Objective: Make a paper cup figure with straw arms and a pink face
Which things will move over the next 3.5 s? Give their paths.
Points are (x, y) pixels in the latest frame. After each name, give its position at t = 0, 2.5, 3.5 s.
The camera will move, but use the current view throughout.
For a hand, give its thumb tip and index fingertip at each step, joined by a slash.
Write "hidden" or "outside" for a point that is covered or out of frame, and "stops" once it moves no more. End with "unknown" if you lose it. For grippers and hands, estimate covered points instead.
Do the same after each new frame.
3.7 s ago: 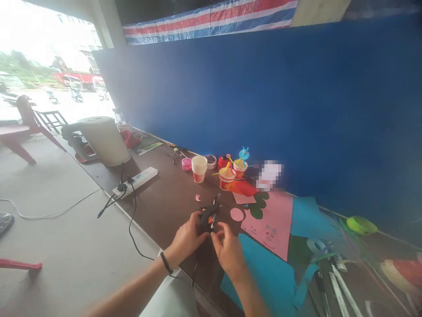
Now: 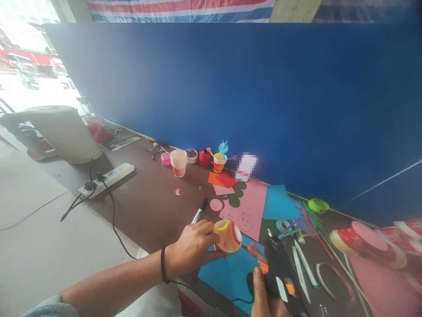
black hot glue gun: (280, 273) (137, 208) (180, 194)
paper cup with yellow and pink straw arms: (228, 239) (227, 248) (227, 248)
left hand: (225, 254)/(215, 245) (142, 218)/(157, 213) (184, 194)/(185, 200)
right hand: (258, 264)/(252, 255) (169, 276)/(177, 249) (173, 224)/(187, 208)

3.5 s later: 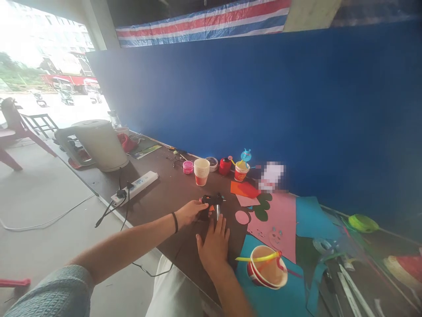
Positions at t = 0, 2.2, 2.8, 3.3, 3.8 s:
black hot glue gun: (210, 203) (219, 207) stops
paper cup with yellow and pink straw arms: (266, 269) (266, 269) (266, 269) (267, 263) (280, 196)
left hand: (212, 203)/(211, 209) outside unknown

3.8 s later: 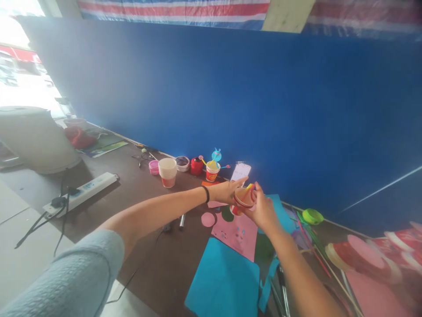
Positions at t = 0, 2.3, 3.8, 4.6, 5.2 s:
pink paper face with blue ears: (241, 239) (241, 239) (241, 238) (235, 249) (236, 252)
thin roll of double-sided tape: (337, 309) (337, 309) outside (260, 279) (256, 276)
left hand: (240, 206)/(248, 177) (174, 182)/(151, 159) (238, 242)/(241, 243) (238, 256)/(240, 257) (241, 255)/(239, 261)
right hand: (241, 203)/(256, 183) outside outside (260, 287)/(259, 283) (256, 283)/(255, 278)

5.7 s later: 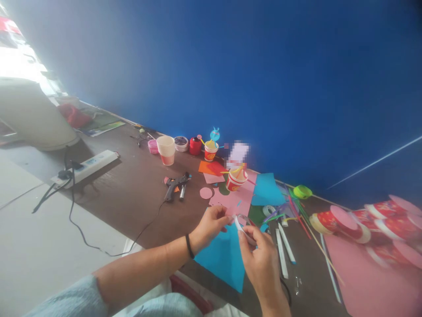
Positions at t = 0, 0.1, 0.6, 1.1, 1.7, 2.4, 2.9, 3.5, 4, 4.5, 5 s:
pink paper face with blue ears: (231, 214) (232, 214) (233, 213) (233, 215) (233, 229) (237, 221) (239, 222) (242, 225) (242, 224) (245, 229) (246, 225)
thin roll of double-sided tape: (245, 230) (245, 230) (247, 231) (247, 231) (250, 236) (249, 234) (251, 235) (253, 238) (254, 239) (255, 242) (257, 244)
black-handled scissors: (284, 285) (284, 285) (284, 285) (284, 285) (271, 276) (302, 288) (274, 247) (274, 248) (274, 252) (276, 254) (277, 257)
left hand: (236, 218)/(232, 220) (235, 218)/(232, 219) (230, 210)/(231, 222) (235, 220)/(229, 223) (235, 231)/(229, 233) (236, 224)/(238, 226) (245, 224)/(246, 225) (247, 229)/(251, 231) (246, 229)/(246, 230) (249, 234)/(249, 235) (250, 229)/(251, 228)
right hand: (241, 233)/(241, 232) (240, 233)/(241, 232) (241, 232)/(242, 232) (242, 232)/(243, 234) (278, 284)/(281, 282) (302, 293)/(303, 293) (288, 262)/(289, 257) (283, 258)/(286, 258) (283, 261)/(283, 259) (283, 262)/(286, 262) (286, 266)/(288, 267)

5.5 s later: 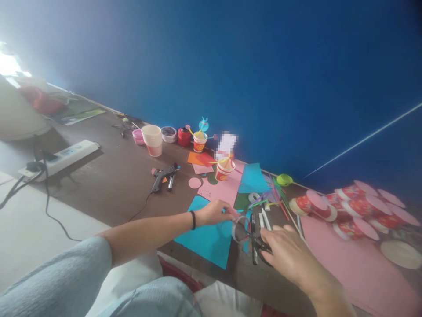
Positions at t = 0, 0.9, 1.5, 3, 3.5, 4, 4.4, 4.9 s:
pink paper face with blue ears: (233, 213) (245, 223) (247, 240) (220, 214) (220, 216) (218, 215) stops
thin roll of double-sided tape: (241, 229) (246, 237) (254, 226) (274, 232) stops
black-handled scissors: (256, 240) (265, 255) (306, 256) hidden (284, 252) stops
left hand: (234, 217)/(234, 217) (247, 227)/(247, 228) (251, 244)/(253, 247) (224, 215)/(221, 209) (222, 218)/(219, 214) (219, 217)/(217, 215) (218, 218)/(215, 211) (219, 216)/(215, 210)
right hand: (267, 248)/(265, 248) (262, 258)/(263, 259) (299, 255)/(301, 260) (269, 232)/(271, 230) (224, 218)/(221, 224) (219, 217)/(217, 223) (224, 213)/(221, 217) (220, 220)/(217, 218)

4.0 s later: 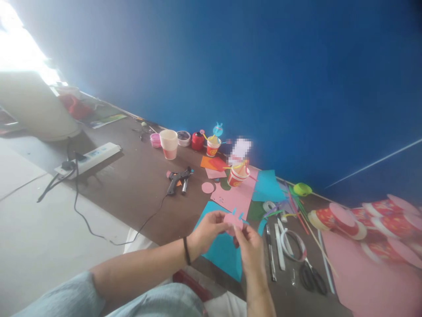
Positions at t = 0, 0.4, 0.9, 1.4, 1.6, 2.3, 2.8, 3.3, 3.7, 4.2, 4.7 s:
right hand: (235, 224)/(232, 230) (241, 221)/(237, 224) (236, 228)/(232, 225) (236, 228)/(233, 228) (236, 228)/(231, 225) (238, 229)/(236, 230) (237, 229)/(235, 233) (239, 232)/(238, 237) (238, 233)/(236, 235) (241, 235)/(239, 239) (253, 238)/(250, 242)

